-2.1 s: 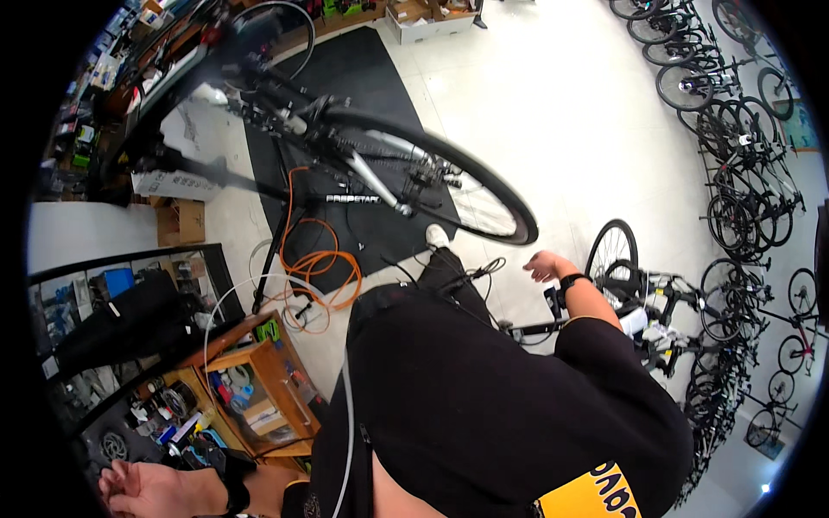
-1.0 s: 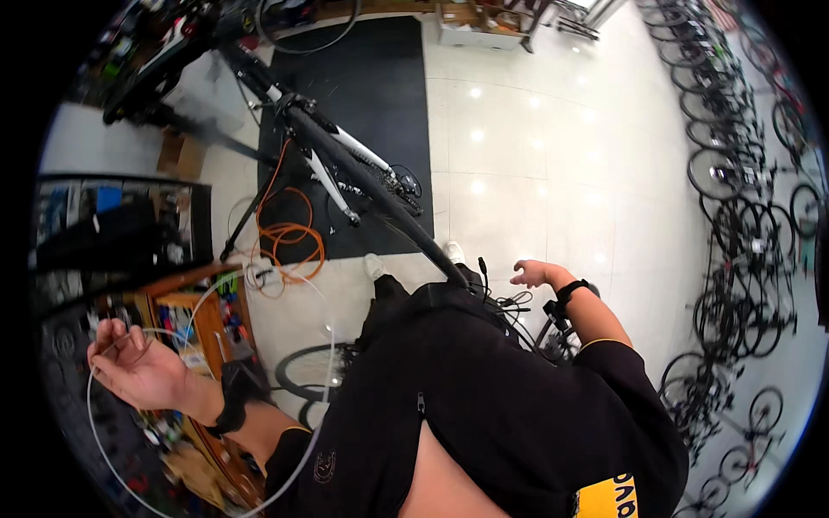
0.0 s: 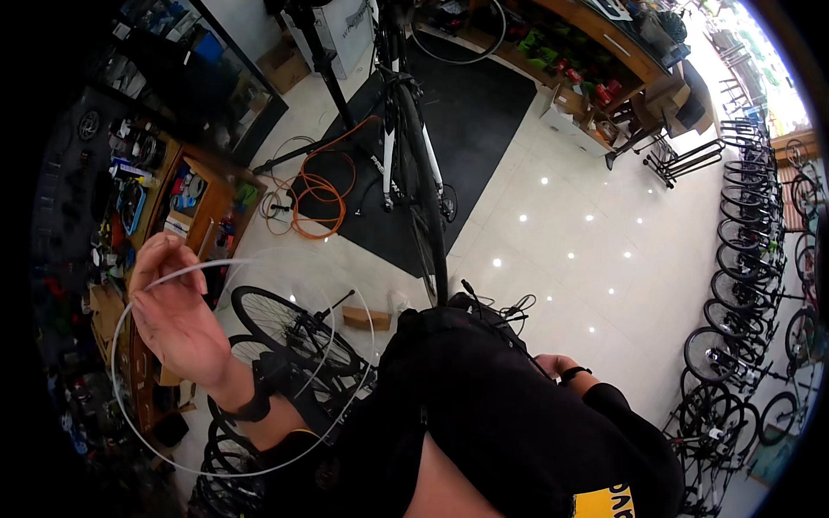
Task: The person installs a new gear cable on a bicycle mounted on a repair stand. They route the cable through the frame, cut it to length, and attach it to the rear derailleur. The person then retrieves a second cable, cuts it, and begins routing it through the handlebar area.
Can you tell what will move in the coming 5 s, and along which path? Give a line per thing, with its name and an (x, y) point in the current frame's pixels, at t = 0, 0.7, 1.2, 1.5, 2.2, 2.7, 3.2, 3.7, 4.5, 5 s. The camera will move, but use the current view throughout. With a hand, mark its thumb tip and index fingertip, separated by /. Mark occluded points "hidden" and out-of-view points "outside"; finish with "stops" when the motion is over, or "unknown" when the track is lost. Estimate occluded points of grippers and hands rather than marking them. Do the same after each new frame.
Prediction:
long translucent cable liner: (194, 471) (633, 332) (559, 208) (580, 139) (578, 54) (555, 11) outside outside outside outside
left hand: (129, 300)/(156, 238) (584, 94)/(570, 76) (604, 49)/(608, 48) (597, 0)/outside outside (539, 72)/(520, 63) (575, 14)/(571, 19) (569, 38)/(564, 40) (587, 1)/(582, 2) (582, 13)/(577, 14)
right hand: (527, 372)/(523, 374) (569, 227)/(563, 217) (619, 164)/(602, 157) (557, 180)/(554, 159) (525, 24)/(528, 30) outside outside outside stops

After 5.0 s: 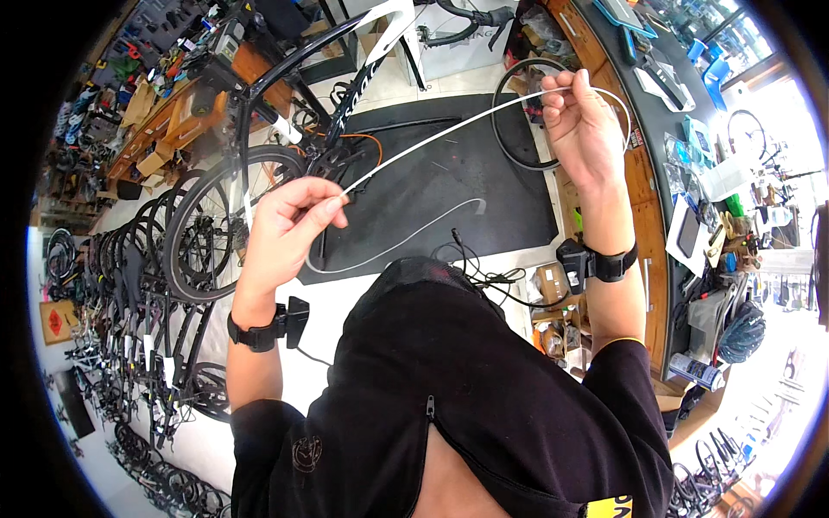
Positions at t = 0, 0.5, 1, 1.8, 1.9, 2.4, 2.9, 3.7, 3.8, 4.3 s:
long translucent cable liner: (438, 135) (428, 140) (421, 113) (423, 117) (434, 120) (417, 138) (414, 173) (454, 249) (473, 259) (473, 225)
left hand: (335, 202)/(341, 197) (252, 241)/(256, 238) (245, 248)/(249, 246) (319, 182)/(321, 180) (294, 193)/(298, 191) (229, 225)/(232, 223) (222, 267)/(219, 265) (234, 230)/(235, 222) (248, 211)/(250, 202) (301, 209)/(296, 201)
right hand: (589, 76)/(563, 80) (637, 91)/(614, 87) (640, 79)/(609, 69) (568, 70)/(558, 76) (627, 80)/(618, 80) (694, 117)/(688, 117) (688, 119)/(681, 119) (677, 115)/(671, 111) (675, 116)/(669, 110) (627, 105)/(621, 99)

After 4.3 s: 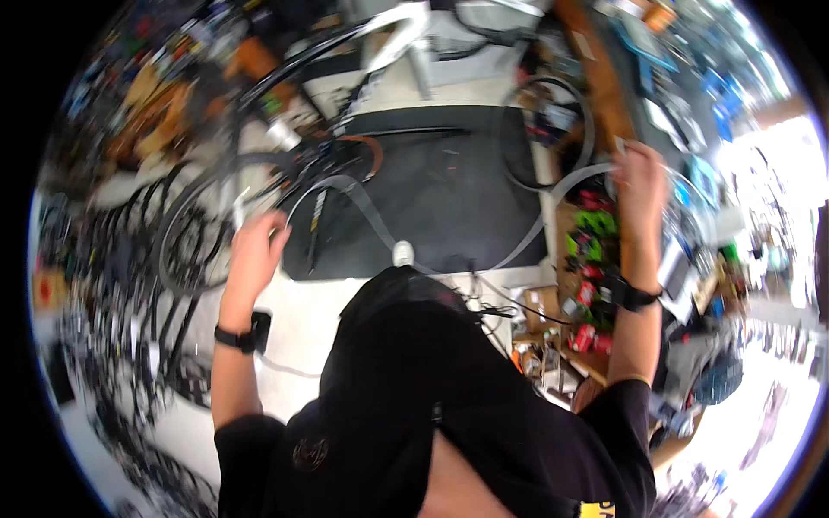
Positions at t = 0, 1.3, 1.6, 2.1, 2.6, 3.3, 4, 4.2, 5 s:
long translucent cable liner: (453, 272) (644, 121) (676, 146) (662, 145) (643, 117) (578, 93) (534, 102) (493, 89) (497, 146)
black-handled scissors: hidden (704, 313) (704, 313) (704, 313) (671, 349) (664, 82) (643, 83) (646, 96) (549, 138)
left hand: (287, 233)/(283, 223) (616, 104)/(614, 112) (637, 116)/(634, 123) (654, 118)/(654, 123) (647, 99)/(645, 107) (570, 51)/(567, 63) (559, 84)/(557, 96) (564, 101)/(560, 112) (474, 163)/(476, 178)
right hand: (633, 156)/(628, 147) (665, 109)/(655, 110) (704, 177)/(697, 175) (675, 334)/(670, 338) (636, 377)/(640, 386) (605, 148)/(620, 137) (595, 138)/(609, 130) (598, 154)/(608, 143) (523, 217)/(531, 182)

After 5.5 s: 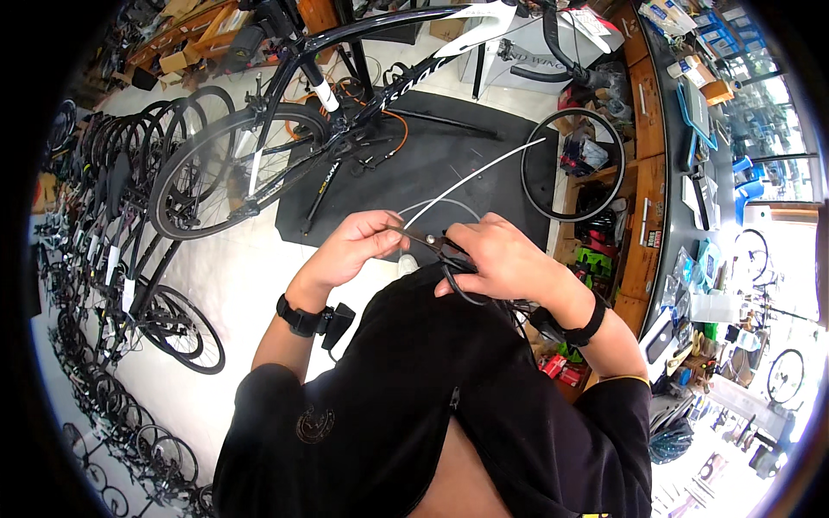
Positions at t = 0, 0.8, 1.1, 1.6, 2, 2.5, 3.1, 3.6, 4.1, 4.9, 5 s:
long translucent cable liner: (434, 201) (366, 218) (347, 203) (301, 203) (360, 225) (379, 222) (337, 309) (409, 303) (414, 227) stops
short translucent liner piece: hidden hidden hidden hidden hidden hidden hidden (439, 177) (425, 183) (355, 258) (336, 259)
black-handled scissors: (443, 251) (348, 242) (323, 245) (328, 250) (336, 261) (361, 265) (383, 294) (471, 280) (630, 271) (678, 294) (675, 284)
left hand: (398, 231)/(405, 242) (339, 244)/(360, 236) (340, 241)/(353, 240) (337, 239)/(349, 227) (344, 235)/(354, 235) (349, 234)/(361, 240) (371, 191)/(401, 183) (398, 259)/(454, 163) (426, 180)/(436, 171) (352, 250)/(355, 249) (333, 251)/(336, 250)
right hand: (443, 294)/(466, 252) (397, 275)/(423, 242) (388, 275)/(417, 241) (389, 276)/(414, 240) (391, 285)/(414, 248) (400, 281)/(425, 251) (425, 313)/(450, 281) (476, 308)/(506, 281) (594, 263)/(602, 278) (672, 302)/(672, 307) (669, 292)/(670, 296)

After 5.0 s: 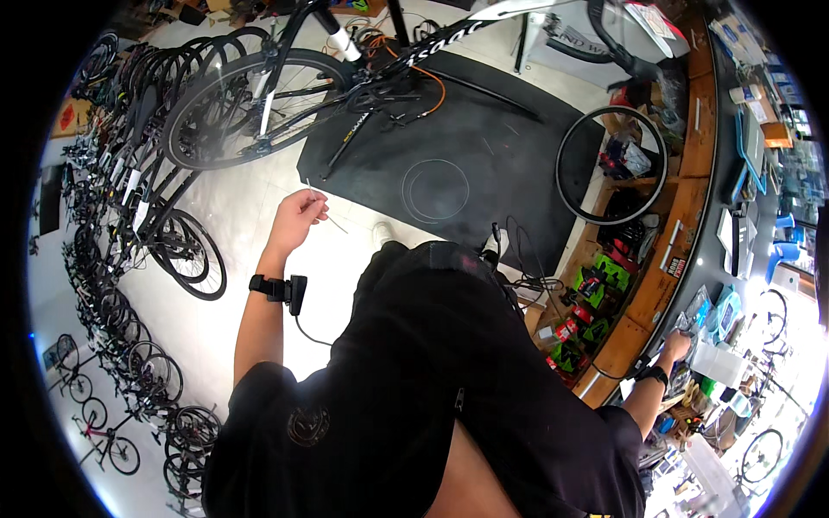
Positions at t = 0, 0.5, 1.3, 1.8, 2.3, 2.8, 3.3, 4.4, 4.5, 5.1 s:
short translucent liner piece: (324, 210) (265, 220) (312, 201) (315, 158) (322, 157) (266, 160) (262, 164) stops
gear cable with black housing: hidden hidden hidden hidden (288, 83) (291, 148) stops
left hand: (321, 201)/(326, 201) (264, 206)/(263, 212) (315, 196)/(315, 199) (317, 160)/(320, 156) (319, 159)/(322, 156) (257, 164)/(260, 158) (250, 173)/(252, 167) stops
right hand: (679, 329)/(678, 333) (537, 205)/(540, 206) (414, 133)/(420, 130) (362, 142)/(364, 138) (287, 98)/(291, 90) (300, 148)/(293, 146) (301, 149)/(298, 149) stops

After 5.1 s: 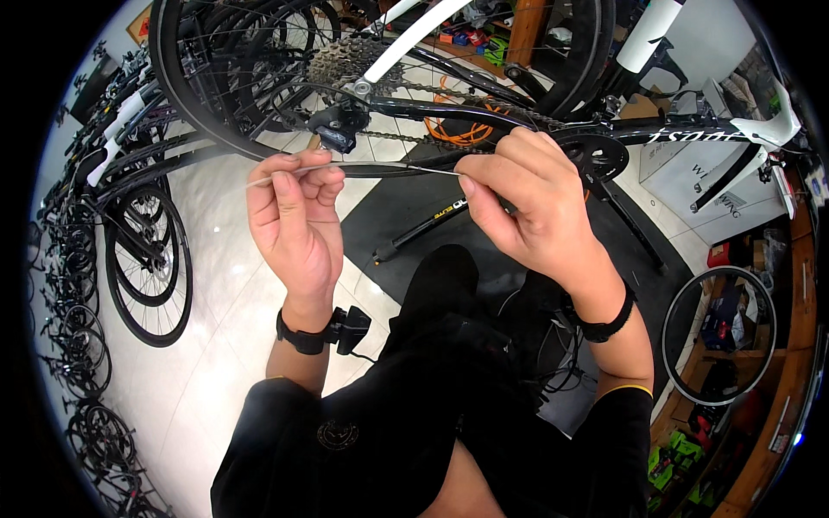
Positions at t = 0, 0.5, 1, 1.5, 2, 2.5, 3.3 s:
short translucent liner piece: (328, 164) (349, 168) (356, 160) (375, 192) (383, 176) (349, 167) (351, 189)
gear cable with black housing: (443, 171) (442, 160) (420, 164) (448, 199) (422, 177) (412, 173) (412, 164)
left hand: (278, 179)/(292, 160) (309, 177)/(324, 157) (363, 163)/(383, 155) (411, 203)/(419, 182) (382, 183)/(394, 165) (351, 172)/(361, 161) (368, 196)/(377, 181)
right hand: (472, 182)/(476, 178) (448, 178)/(450, 151) (435, 221)/(447, 184) (474, 102)/(442, 167) (431, 139)/(426, 167) (433, 175)/(430, 167) (415, 170)/(439, 169)

